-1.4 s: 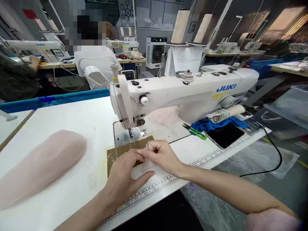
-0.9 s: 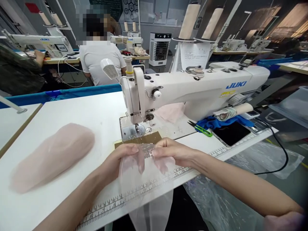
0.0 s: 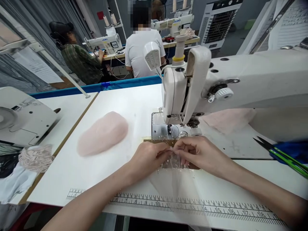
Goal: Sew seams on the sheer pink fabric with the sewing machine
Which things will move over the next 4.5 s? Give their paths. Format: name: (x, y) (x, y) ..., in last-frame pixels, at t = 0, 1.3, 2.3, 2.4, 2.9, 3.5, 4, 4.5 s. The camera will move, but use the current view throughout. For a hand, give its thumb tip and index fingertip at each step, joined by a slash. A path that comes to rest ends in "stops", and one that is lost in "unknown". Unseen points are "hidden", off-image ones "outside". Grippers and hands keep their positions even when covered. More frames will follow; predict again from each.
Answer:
sheer pink fabric piece: (177, 181) (185, 185) (182, 189) stops
left hand: (169, 151)/(168, 158) (170, 151)/(169, 155) (172, 156)/(173, 157) stops
right hand: (174, 151)/(175, 156) (180, 152)/(175, 153) (181, 147)/(179, 151) (184, 145)/(181, 150) (185, 166)/(184, 159) (179, 156)/(177, 151) (180, 157)/(178, 153) (182, 158)/(178, 155)

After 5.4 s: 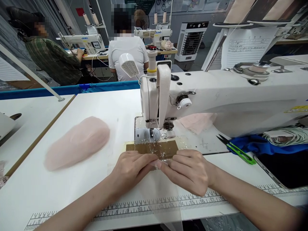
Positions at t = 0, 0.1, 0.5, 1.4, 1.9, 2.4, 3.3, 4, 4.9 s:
sheer pink fabric piece: (160, 192) (160, 193) (158, 198) (164, 183) (161, 175) (162, 168) (162, 167) (158, 160) (156, 142)
left hand: (155, 162)/(157, 159) (154, 161)/(156, 157) (159, 170)/(152, 177) (156, 164)/(157, 154) (153, 153)/(156, 145) (155, 151)/(156, 142) (154, 150)/(156, 141) (153, 173)/(154, 159) (143, 142)/(153, 145)
right hand: (167, 168)/(161, 174) (166, 170)/(161, 175) (162, 167)/(161, 171) (157, 146)/(149, 140) (163, 149)/(154, 141) (165, 145)/(157, 139) (164, 145)/(156, 138) (171, 176)/(169, 171) (168, 139)/(162, 140)

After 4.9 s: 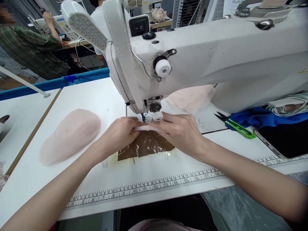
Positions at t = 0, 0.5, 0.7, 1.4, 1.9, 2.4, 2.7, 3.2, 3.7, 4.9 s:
sheer pink fabric piece: (147, 127) (145, 131) (147, 136) (148, 135) (148, 141) (148, 139) (148, 138) (148, 132) stops
left hand: (133, 129)/(145, 131) (143, 133)/(135, 147) (144, 145)/(149, 142) (142, 149)/(150, 141) (142, 149)/(150, 140) (143, 148)/(150, 139) (141, 146)/(149, 137) (141, 138)/(148, 130) (139, 132)/(145, 126) (144, 136)/(148, 136)
right hand: (157, 122)/(152, 124) (151, 131)/(153, 136) (154, 137)/(154, 142) (164, 128)/(161, 135) (157, 144)/(148, 141) (158, 139)/(152, 144) (158, 137)/(152, 142) (157, 132)/(151, 134) (153, 131)/(148, 130) (155, 130)/(152, 136)

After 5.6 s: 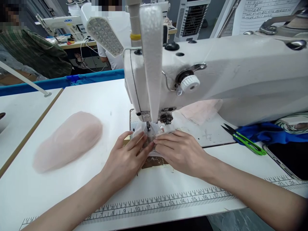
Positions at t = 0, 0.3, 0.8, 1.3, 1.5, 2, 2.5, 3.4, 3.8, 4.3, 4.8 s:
sheer pink fabric piece: (151, 139) (151, 136) (150, 133) (149, 133) (149, 131) (148, 128) (148, 126) (145, 131) (149, 144) (151, 146) (152, 145)
left hand: (147, 150)/(154, 143) (146, 146)/(153, 140) (144, 140)/(151, 134) (143, 144)/(152, 138) (143, 143)/(151, 137) (142, 140)/(150, 135) (143, 138)/(150, 132) (147, 143)/(142, 138) (140, 140)/(146, 137) (149, 145)/(151, 135) (152, 146)/(153, 135)
right hand: (163, 146)/(157, 150) (162, 142)/(157, 146) (159, 138)/(154, 140) (159, 140)/(153, 142) (158, 139)/(153, 140) (159, 137)/(153, 139) (159, 135)/(154, 136) (166, 131)/(155, 134) (162, 138)/(155, 144) (156, 140)/(154, 137) (156, 139)/(157, 136)

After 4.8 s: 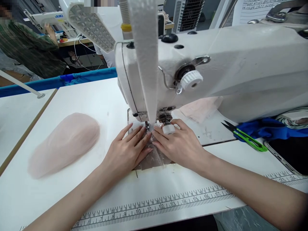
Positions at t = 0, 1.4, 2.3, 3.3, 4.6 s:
left hand: (151, 146)/(152, 135) (143, 151)/(148, 150) (143, 145)/(150, 132) (144, 152)/(153, 142) (144, 146)/(151, 137)
right hand: (155, 139)/(156, 135) (154, 159)/(155, 145) (161, 142)/(156, 146) (163, 148)/(158, 151) (164, 143)/(155, 145)

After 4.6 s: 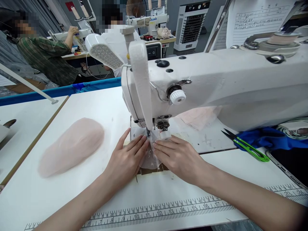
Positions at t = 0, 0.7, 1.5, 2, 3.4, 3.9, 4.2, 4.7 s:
sheer pink fabric piece: (151, 146) (149, 140) (149, 136) (149, 136) (142, 129) (148, 155) (151, 173) (150, 189)
left hand: (144, 151)/(151, 142) (142, 151)/(149, 142) (144, 150)/(152, 141) (146, 155)/(149, 145) (142, 142)/(141, 130) (145, 161)/(141, 154) (140, 152)/(138, 153) (144, 152)/(146, 150)
right hand: (164, 148)/(155, 151) (161, 146)/(153, 146) (160, 144)/(152, 143) (163, 146)/(152, 145) (164, 140)/(154, 138) (164, 159)/(158, 171) (159, 147)/(152, 145) (156, 152)/(153, 154)

